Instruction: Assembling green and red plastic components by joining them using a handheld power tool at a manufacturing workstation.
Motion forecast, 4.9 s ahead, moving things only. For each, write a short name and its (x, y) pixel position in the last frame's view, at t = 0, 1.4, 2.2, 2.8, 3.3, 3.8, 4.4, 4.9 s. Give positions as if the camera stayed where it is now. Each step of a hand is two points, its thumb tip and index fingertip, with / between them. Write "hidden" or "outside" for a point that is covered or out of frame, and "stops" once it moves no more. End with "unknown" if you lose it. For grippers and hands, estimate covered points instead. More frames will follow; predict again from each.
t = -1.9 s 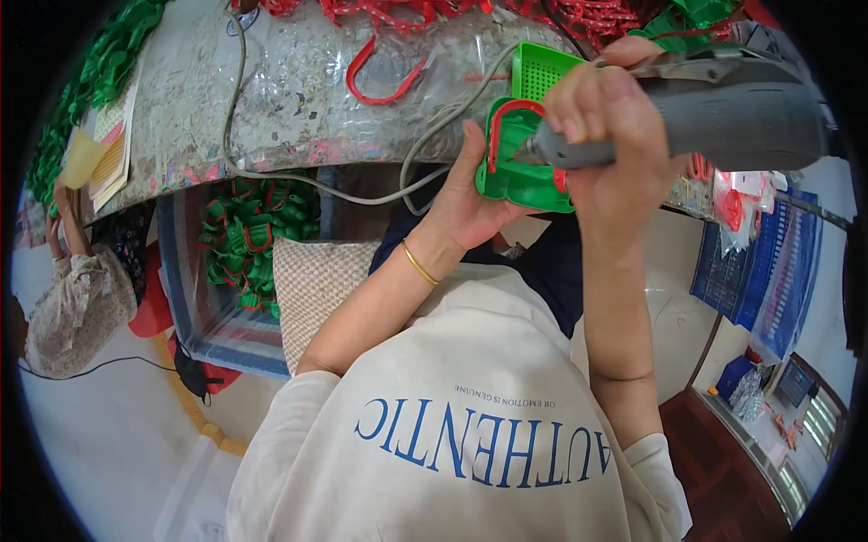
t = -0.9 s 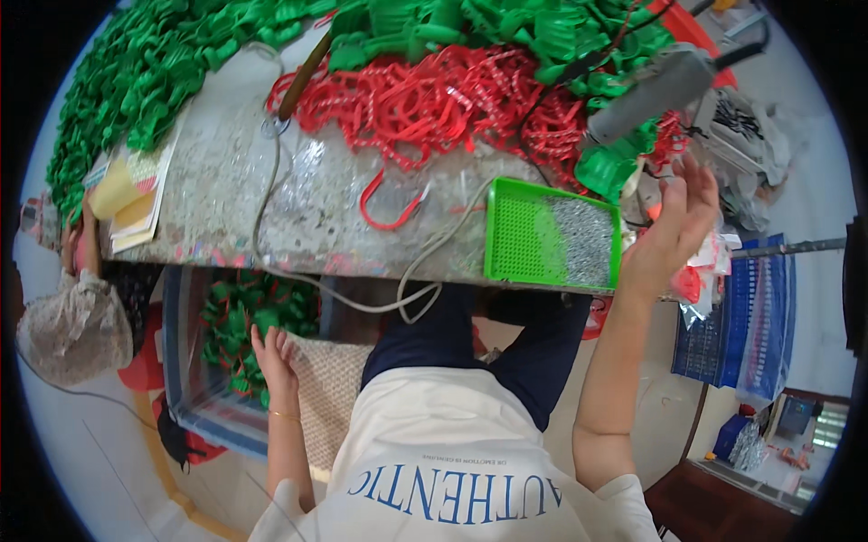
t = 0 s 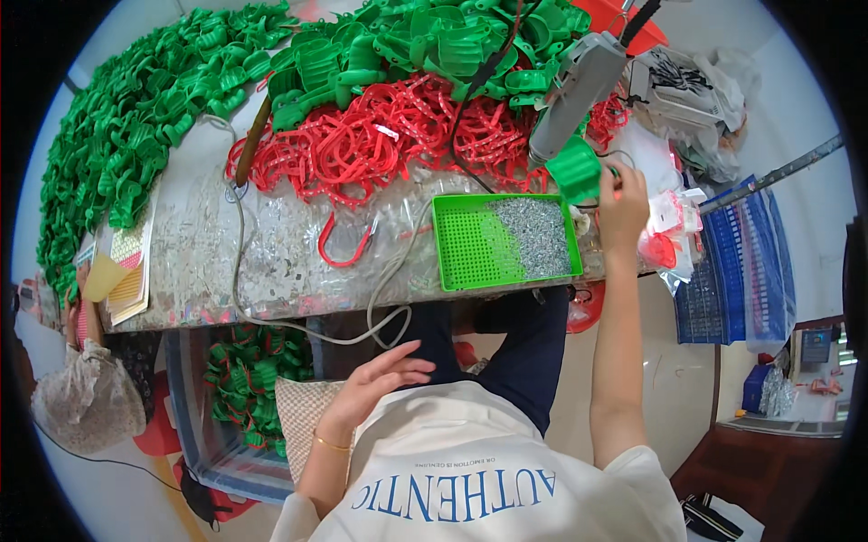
gray electric screwdriver: (575, 98) (575, 98) (575, 98) (575, 98) (575, 98) (569, 98) (562, 99) (577, 148)
green plastic shell: (575, 169) (368, 284) (489, 287) (489, 289) (491, 296) (480, 301) (473, 300) (472, 296)
red U-shaped plastic strip: (343, 247) (358, 269) (493, 268) (497, 266) (490, 271) (475, 271) (470, 266) (463, 262)
left hand: (399, 372)/(413, 342) (341, 309)/(365, 274) (468, 291)/(489, 263) (472, 296)/(474, 257) (488, 306)/(472, 256) (461, 298)/(480, 266) (441, 281)/(490, 274) (437, 276)/(484, 271)
right hand: (602, 172)/(606, 165) (377, 305)/(377, 295) (524, 273)/(521, 260) (513, 273)/(514, 269) (512, 281)/(514, 277) (511, 289)/(515, 284) (550, 103)/(524, 81) (513, 147)/(513, 139)

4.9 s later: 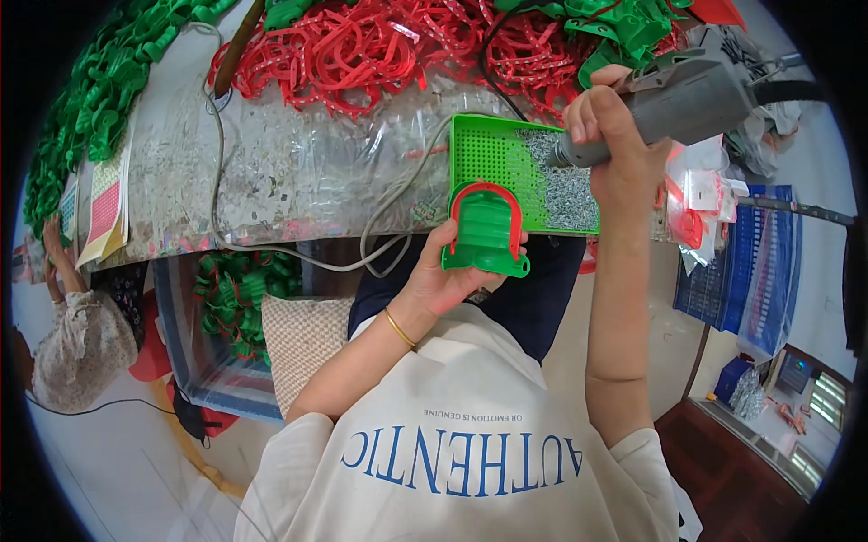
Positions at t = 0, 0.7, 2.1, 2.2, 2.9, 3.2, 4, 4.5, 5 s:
gray electric screwdriver: (658, 114) (581, 108) (618, 136) (614, 136) (651, 147) (590, 88) (582, 89) (657, 192) (641, 206)
right hand: (587, 89)/(586, 77) (531, 92)/(541, 93) (548, 111)/(548, 111) (543, 112)/(545, 114) (580, 107)/(578, 100) (530, 71)/(541, 69) (525, 71)/(533, 71) (606, 158)/(594, 147) (576, 181)/(577, 173)

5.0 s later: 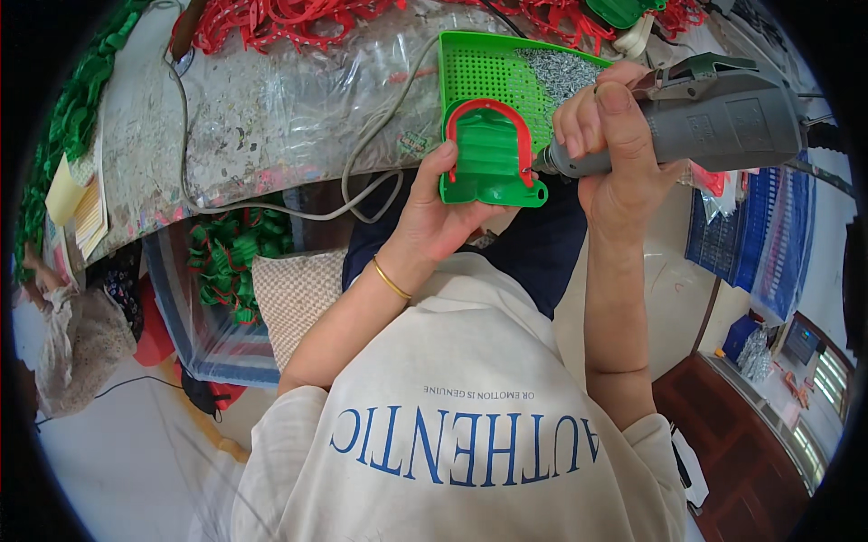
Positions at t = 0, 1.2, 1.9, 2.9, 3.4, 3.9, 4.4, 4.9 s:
gray electric screwdriver: (678, 129) (640, 4) (597, 3) (289, 225) (269, 217) (146, 268) hidden hidden
green plastic shell: (488, 159) (478, 159) (473, 159) (474, 165) (466, 169) (479, 165) (283, 245) hidden
red U-shaped plastic strip: (488, 118) (478, 121) (473, 121) (448, 121) (442, 124) (456, 118) (273, 222) hidden
left hand: (451, 139)/(502, 135) (427, 140)/(504, 139) (422, 135)/(500, 138) (423, 130)/(490, 123) (423, 127)/(487, 116) (430, 131)/(490, 125) (242, 255)/(289, 214) (247, 265)/(256, 256)
right hand: (601, 84)/(600, 78) outside (545, 1)/outside (480, 51)/(480, 39) (464, 72)/(483, 93) (499, 84)/(480, 54) outside outside

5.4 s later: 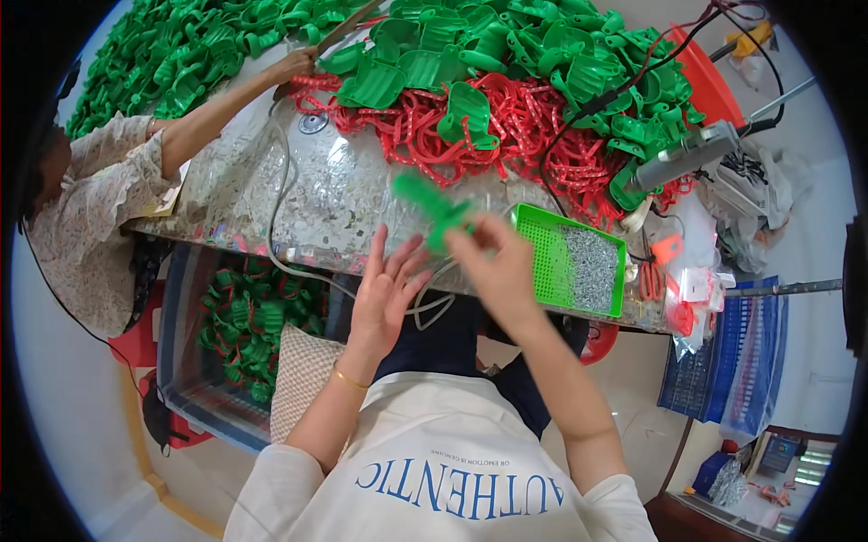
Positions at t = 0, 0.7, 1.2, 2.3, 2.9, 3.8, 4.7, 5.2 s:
green plastic shell: (431, 207) (391, 262) (396, 262) (480, 302) (540, 311) (559, 312) (531, 325) (522, 300)
red U-shaped plastic strip: hidden hidden (473, 175) (482, 278) (546, 290) (556, 286) (530, 298) (520, 269)
left hand: (390, 268)/(392, 231) (356, 256)/(392, 240) (365, 257)/(396, 241) (448, 288)/(485, 278) (520, 307)/(527, 271) (549, 323)/(540, 268) (506, 315)/(532, 303) (500, 298)/(519, 283)
right hand: (451, 237)/(455, 226) (471, 159)/(483, 144) (470, 197)/(479, 189) (517, 303)/(521, 288) (559, 302)/(561, 289) (565, 300)/(567, 293) (595, 285)/(607, 270) (584, 267)/(583, 260)

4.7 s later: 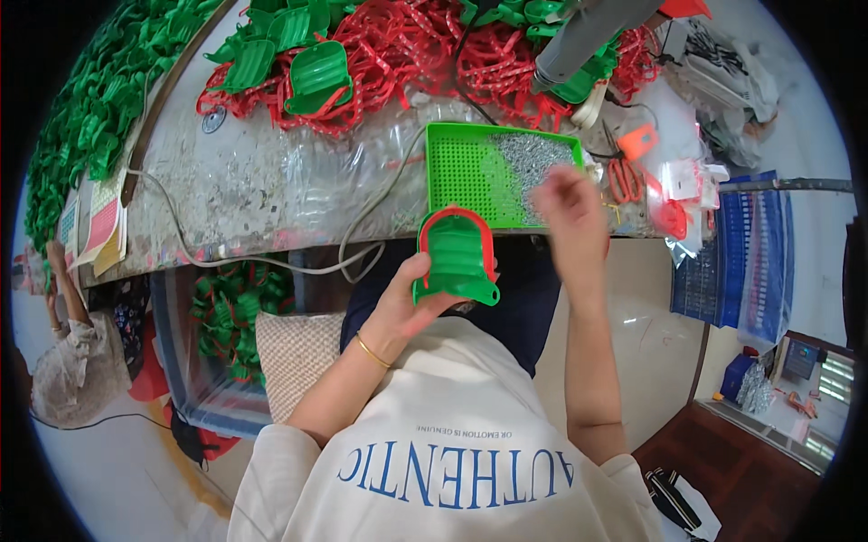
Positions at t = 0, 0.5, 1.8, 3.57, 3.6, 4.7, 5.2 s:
gray electric screwdriver: (590, 34) (590, 34) (590, 34) (625, 28) (624, 36) (559, 112) (561, 108)
green plastic shell: (456, 259) (442, 232) (441, 230) (454, 240) stops
red U-shaped plastic strip: (458, 225) (440, 194) (451, 205) stops
left hand: (425, 253)/(470, 229) (414, 235)/(451, 209) (434, 256)/(427, 183) (415, 233)/(474, 221) (414, 231)/(473, 219) (417, 225)/(461, 198) (416, 222)/(476, 216)
right hand: (536, 193)/(549, 173) (511, 175)/(510, 167) (475, 214)/(475, 206) (579, 17)/outside (580, 30)/outside (498, 102)/(509, 96) (499, 100)/(509, 95)

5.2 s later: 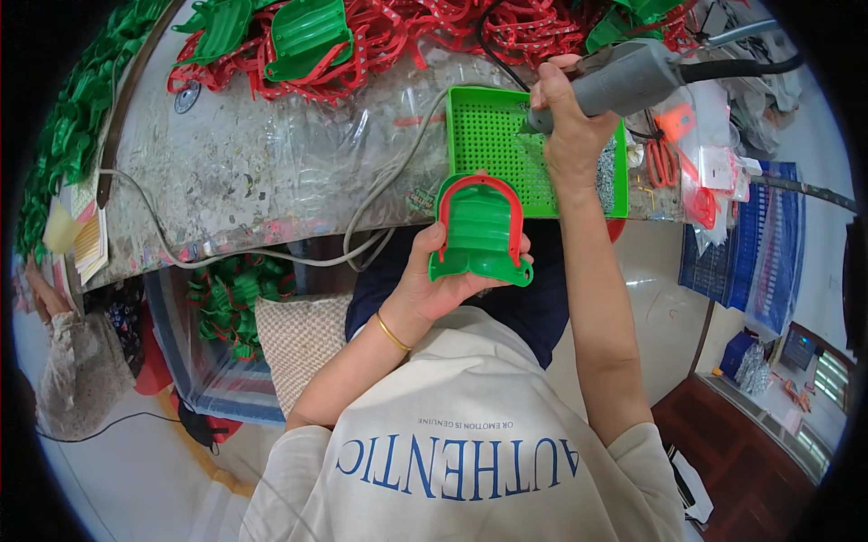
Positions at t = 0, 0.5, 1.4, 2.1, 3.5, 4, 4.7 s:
gray electric screwdriver: (610, 85) (658, 130) (669, 153) (612, 95) (672, 223) (662, 246) (636, 119)
right hand: (541, 70)/(553, 64) (567, 97)/(571, 79) (570, 118)/(571, 102) (542, 80)/(552, 74) (604, 197)/(602, 166) (581, 205)/(588, 192) (562, 97)/(572, 84)

